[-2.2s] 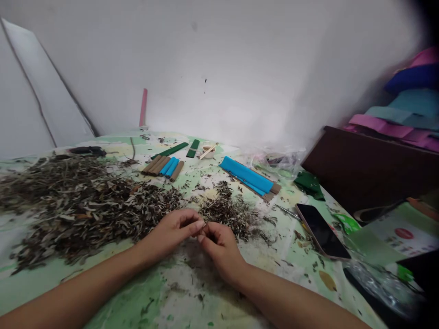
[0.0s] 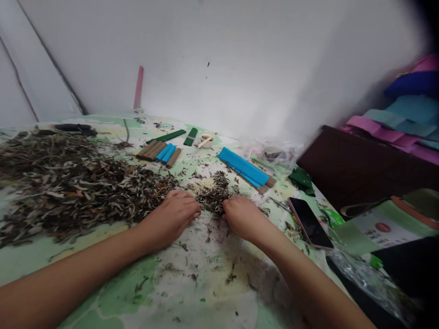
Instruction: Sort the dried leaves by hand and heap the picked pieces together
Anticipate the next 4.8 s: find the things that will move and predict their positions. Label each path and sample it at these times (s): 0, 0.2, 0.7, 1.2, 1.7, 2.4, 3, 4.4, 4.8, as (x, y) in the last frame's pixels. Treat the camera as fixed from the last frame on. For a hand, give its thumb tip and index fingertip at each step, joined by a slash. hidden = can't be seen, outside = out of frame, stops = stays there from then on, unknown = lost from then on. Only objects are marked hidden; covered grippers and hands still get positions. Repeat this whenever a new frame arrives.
left hand: (197, 213)/(195, 220) (197, 212)/(194, 220) (202, 219)/(199, 221) (196, 211)/(198, 212) (199, 211)/(198, 216) (195, 201)/(192, 208) (198, 209)/(198, 214) (198, 243)/(195, 248) (199, 229)/(203, 232)
right hand: (228, 214)/(227, 215) (231, 213)/(228, 215) (202, 213)/(203, 217) (205, 207)/(208, 211) (204, 211)/(205, 214) (205, 211)/(207, 220) (200, 216)/(202, 226) (226, 199)/(222, 195) (224, 195)/(222, 197)

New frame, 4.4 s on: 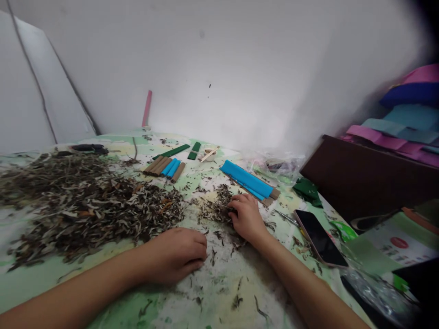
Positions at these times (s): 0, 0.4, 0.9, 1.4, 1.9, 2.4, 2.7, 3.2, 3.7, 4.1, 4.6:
small dried leaf sprig: hidden hidden hidden hidden hidden (222, 184) (223, 190) (222, 196) (204, 225) stops
left hand: (202, 261)/(200, 267) (204, 246)/(208, 249) (203, 226)/(204, 226) (206, 250)/(193, 259) (207, 250)/(193, 258) (206, 250)/(193, 258) (206, 251)/(194, 257) (205, 235)/(198, 244) (202, 222)/(199, 230) (204, 224)/(201, 230) (204, 228)/(201, 235)
right hand: (230, 213)/(226, 209) (228, 209)/(225, 212) (210, 225)/(207, 229) (233, 194)/(229, 188) (224, 188)/(214, 187) (228, 183)/(221, 180) (227, 189)/(222, 189) (223, 195)/(224, 196) (208, 224)/(209, 228) (209, 225)/(210, 224) (209, 226)/(209, 230)

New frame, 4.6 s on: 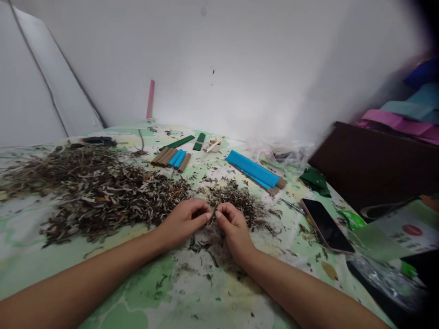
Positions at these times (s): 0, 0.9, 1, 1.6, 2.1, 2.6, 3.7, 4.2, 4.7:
right hand: (216, 213)/(217, 217) (216, 213)/(218, 220) (216, 213)/(219, 221) (222, 219)/(222, 224) (213, 215)/(218, 222) (216, 222)/(220, 228) (222, 210)/(221, 217) stops

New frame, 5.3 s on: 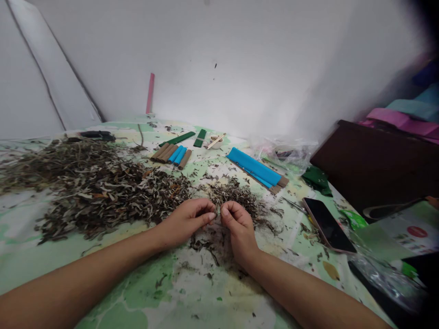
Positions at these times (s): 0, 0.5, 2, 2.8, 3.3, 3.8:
small dried leaf sprig: (218, 212) (214, 213) (215, 214) (206, 232) hidden hidden
left hand: (215, 216)/(211, 221) (213, 212)/(212, 216) (214, 217)/(212, 221) (202, 196)/(209, 192) (208, 218)/(210, 221) (208, 206)/(211, 207)
right hand: (223, 208)/(223, 216) (231, 203)/(229, 212) (219, 210)/(218, 217) (208, 224)/(208, 234) (230, 200)/(229, 202) (234, 195)/(232, 196)

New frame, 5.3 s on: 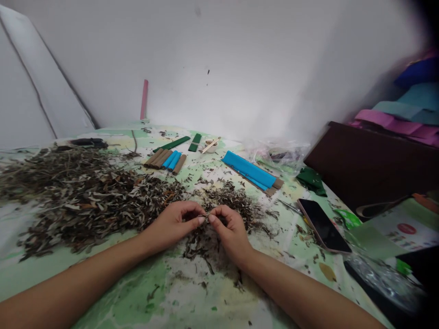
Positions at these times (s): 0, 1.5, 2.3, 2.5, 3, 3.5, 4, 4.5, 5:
left hand: (205, 219)/(205, 222) (204, 221)/(202, 227) (205, 225)/(199, 231) (199, 221)/(195, 226) (206, 224)/(200, 232) (206, 224)/(201, 232) (201, 224)/(195, 232) (205, 224)/(201, 231) (201, 225)/(197, 233)

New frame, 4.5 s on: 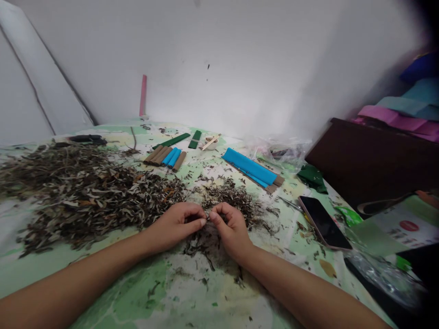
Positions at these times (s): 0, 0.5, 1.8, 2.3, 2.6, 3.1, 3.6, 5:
left hand: (206, 221)/(202, 228) (202, 222)/(197, 230) (206, 217)/(203, 225) (204, 215)/(199, 224) (205, 213)/(202, 219) (204, 220)/(203, 224) (202, 214)/(202, 219) (202, 217)/(196, 229)
right hand: (210, 213)/(211, 220) (211, 214)/(213, 222) (209, 214)/(209, 219) (211, 214)/(213, 222) (210, 214)/(211, 224) (209, 216)/(209, 222) (212, 214)/(213, 221) (216, 206)/(216, 216)

